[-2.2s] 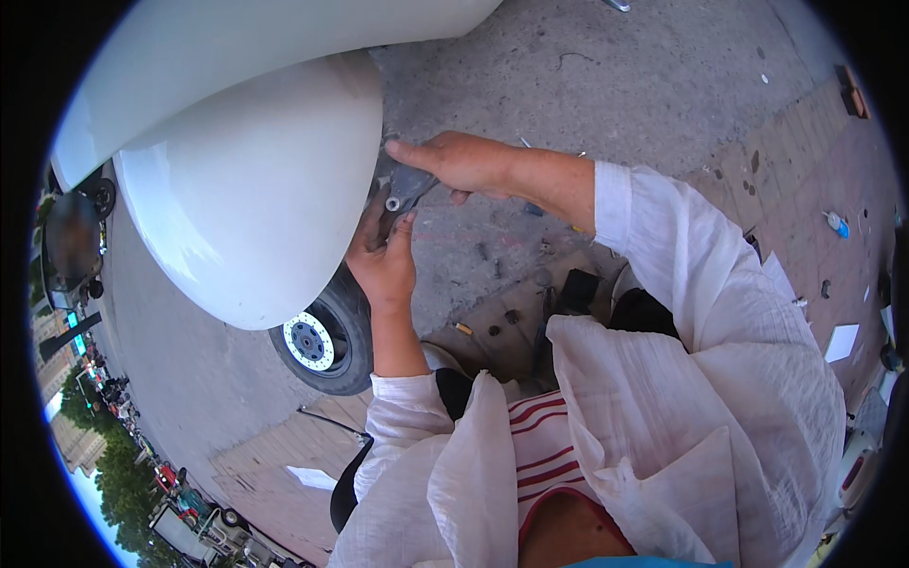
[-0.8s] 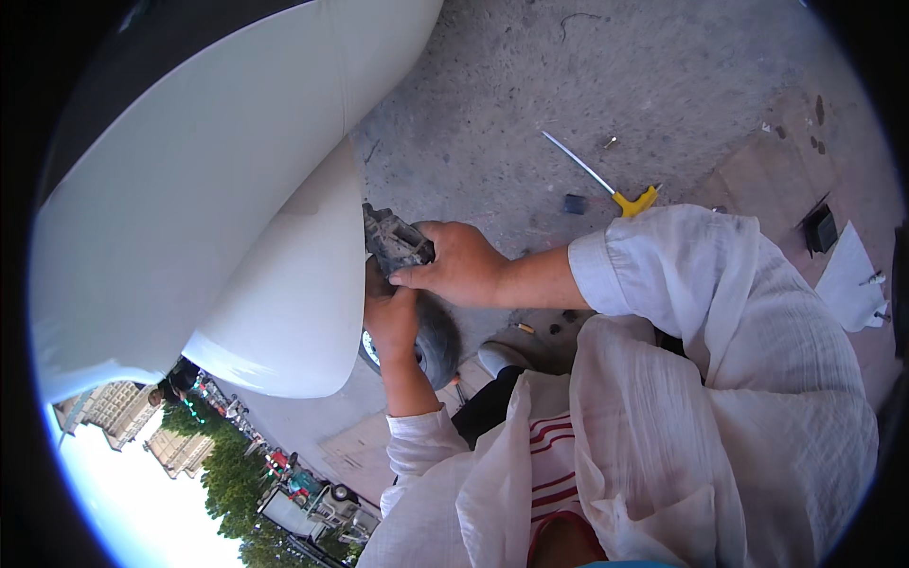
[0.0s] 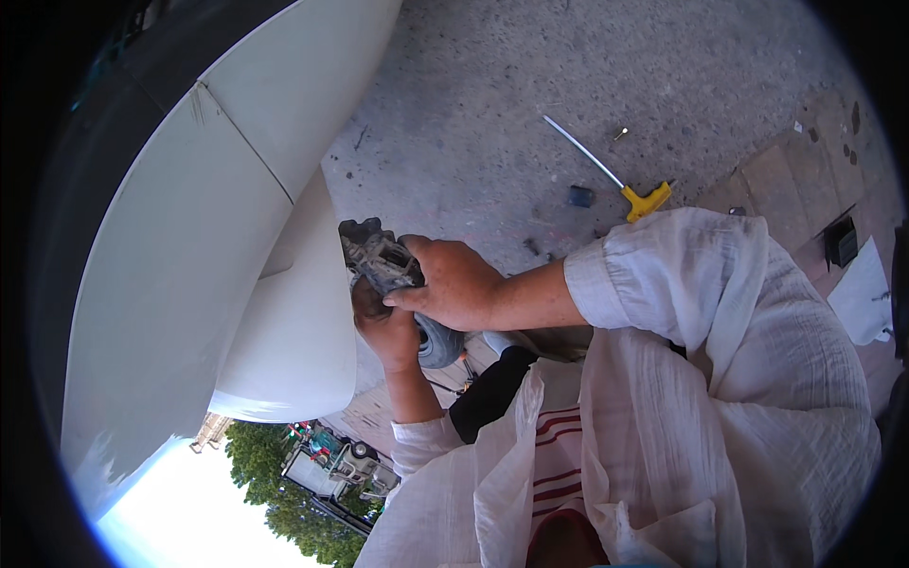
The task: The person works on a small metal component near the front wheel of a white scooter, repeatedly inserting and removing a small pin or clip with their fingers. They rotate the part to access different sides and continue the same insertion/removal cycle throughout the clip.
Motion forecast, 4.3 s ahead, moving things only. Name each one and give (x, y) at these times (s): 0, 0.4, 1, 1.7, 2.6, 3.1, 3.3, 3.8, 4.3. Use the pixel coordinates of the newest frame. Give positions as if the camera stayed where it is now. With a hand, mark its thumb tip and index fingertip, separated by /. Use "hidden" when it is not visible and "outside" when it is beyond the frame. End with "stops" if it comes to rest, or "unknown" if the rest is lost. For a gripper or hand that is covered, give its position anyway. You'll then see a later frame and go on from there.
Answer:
left hand: (406, 283)/(380, 267) (358, 306)/(378, 257) (358, 298)/(380, 256) (356, 307)/(374, 269) stops
right hand: (395, 299)/(413, 261) (393, 300)/(411, 261) (410, 310)/(412, 261) (411, 276)/(395, 252) (401, 278)/(385, 262) (405, 264)/(389, 248) (415, 258)/(400, 244) (416, 268)/(388, 255) (430, 302)/(389, 264)

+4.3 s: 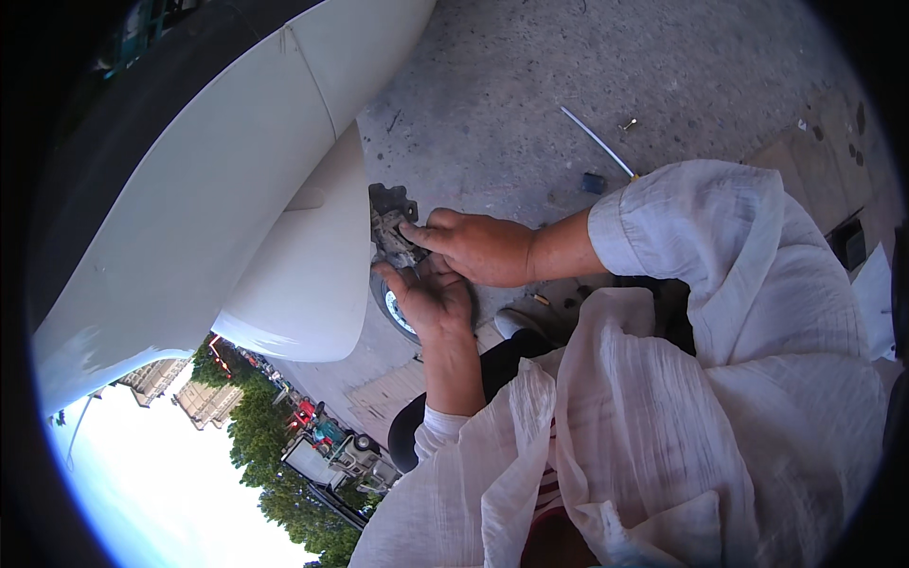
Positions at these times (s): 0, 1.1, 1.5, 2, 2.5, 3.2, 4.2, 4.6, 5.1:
small shiny metal spring clip: (626, 125) (626, 125) (628, 115) (576, 114) (454, 192) (421, 215) (409, 225) stops
right hand: (442, 265)/(408, 226) (658, 97)/(648, 85) (631, 125)/(621, 112) (582, 115)/(581, 115) (468, 192)/(465, 184) (433, 203)/(446, 210) (422, 217)/(434, 220) (417, 221)/(431, 216) (412, 219)/(427, 210)

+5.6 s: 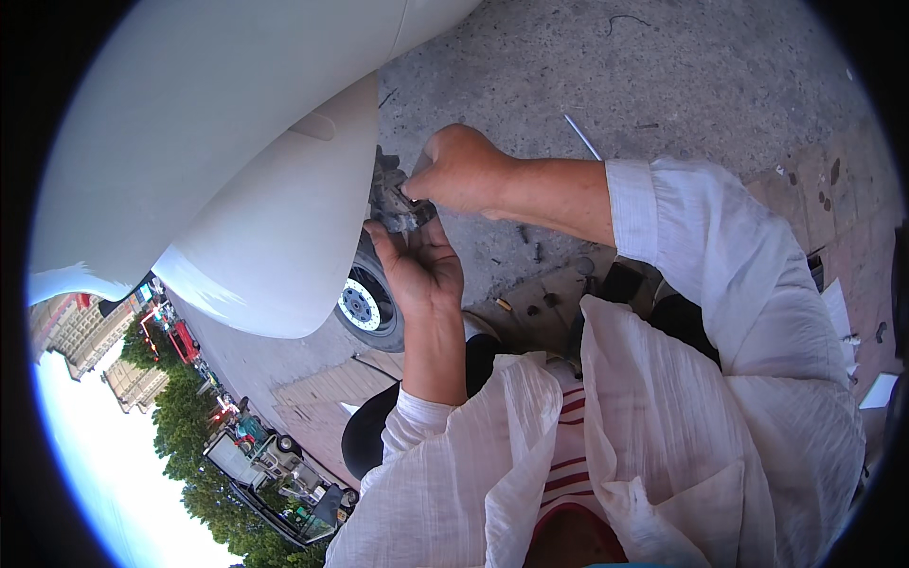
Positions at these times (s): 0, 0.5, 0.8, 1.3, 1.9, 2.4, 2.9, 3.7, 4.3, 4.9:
small shiny metal spring clip: (412, 197) (413, 196) (412, 199) (411, 201) (410, 201) (409, 202) (407, 204) (401, 206) (397, 209) (387, 216)
right hand: (413, 190)/(426, 184) (413, 190)/(426, 186) (411, 190)/(424, 184) (410, 192)/(422, 185) (406, 191)/(424, 186) (415, 200)/(424, 198) (395, 189)/(406, 205) (389, 191)/(404, 205) (390, 205)/(400, 214) (394, 180)/(407, 209)

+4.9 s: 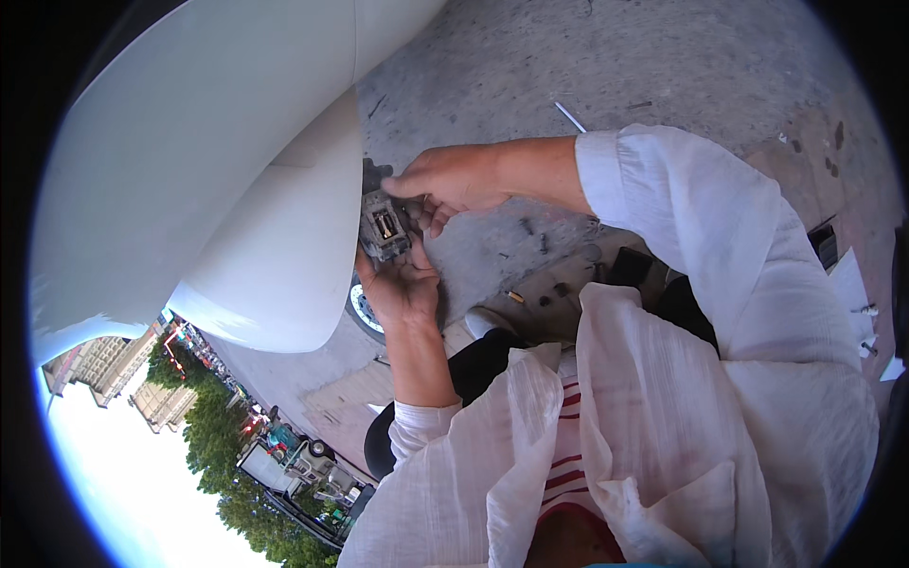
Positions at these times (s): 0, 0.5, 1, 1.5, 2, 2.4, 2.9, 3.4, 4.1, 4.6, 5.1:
grey metal brake caliper: (384, 220) (379, 222) (380, 220) (387, 207) (391, 206) (394, 206) (392, 206) (391, 208) (397, 206) stops
small shiny metal spring clip: (385, 226) (374, 235) (377, 233) (401, 208) (406, 208) (407, 207) (408, 203) (410, 204) (414, 201) (413, 195) (417, 181)
left hand: (353, 240)/(375, 216) (352, 239)/(380, 214) (363, 239)/(386, 211) (364, 235)/(386, 212) (366, 233)/(384, 212) (366, 233)/(384, 211) (366, 234)/(383, 211) (364, 235)/(385, 209) (369, 231)/(387, 208) stops
right hand: (383, 193)/(400, 219) (405, 207)/(417, 226) (408, 209)/(415, 225) (417, 202)/(415, 190) (383, 204)/(406, 201) (386, 203)/(404, 197) (391, 198)/(411, 203) (399, 198)/(417, 197) (400, 190)/(414, 189) (400, 186)/(411, 184) (394, 170)/(407, 176)

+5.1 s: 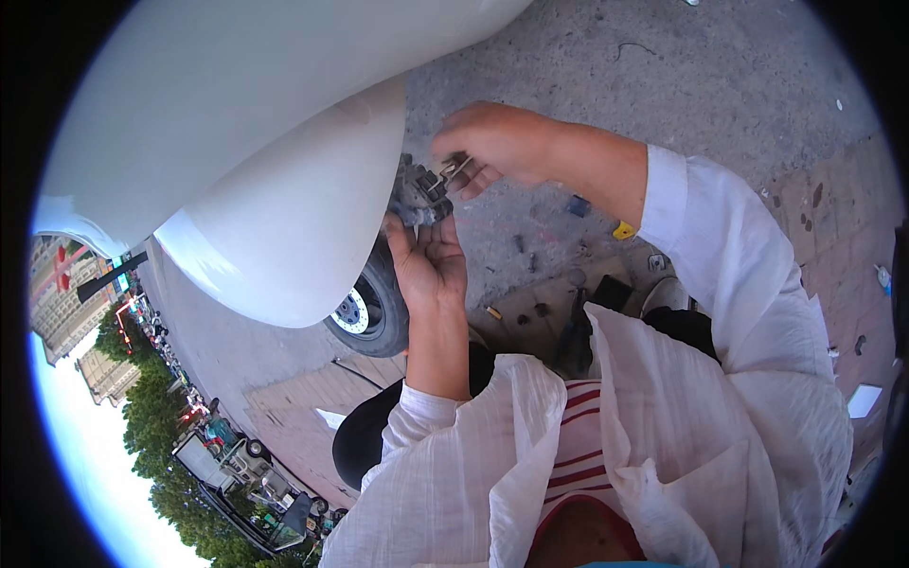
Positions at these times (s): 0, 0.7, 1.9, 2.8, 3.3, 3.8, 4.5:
small shiny metal spring clip: (450, 170) hidden (433, 192) (433, 187) (431, 194) stops
right hand: (434, 154)/(439, 164) (496, 239)/(449, 170) (447, 169)/(444, 171) (437, 179)/(444, 182) (430, 186)/(442, 186) (428, 186)/(439, 185) (428, 187)/(442, 193)

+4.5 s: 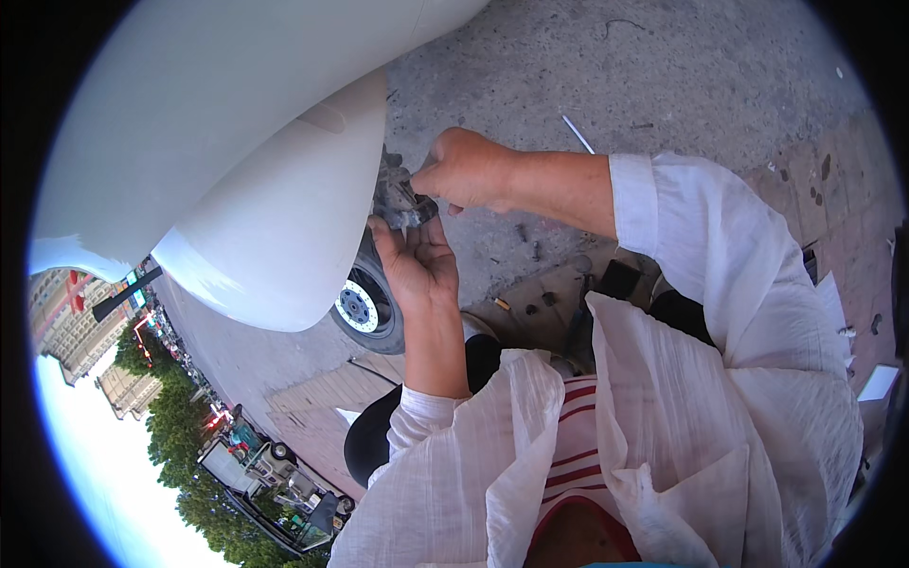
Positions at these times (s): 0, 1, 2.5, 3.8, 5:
left hand: (371, 218)/(390, 200) (368, 220)/(393, 198) (366, 222)/(390, 201) (382, 213)/(413, 188) (363, 226)/(387, 206)
right hand: (416, 185)/(432, 189) (414, 186)/(434, 190) (403, 201)/(423, 197) (436, 206)/(406, 181) (406, 198)/(431, 211)

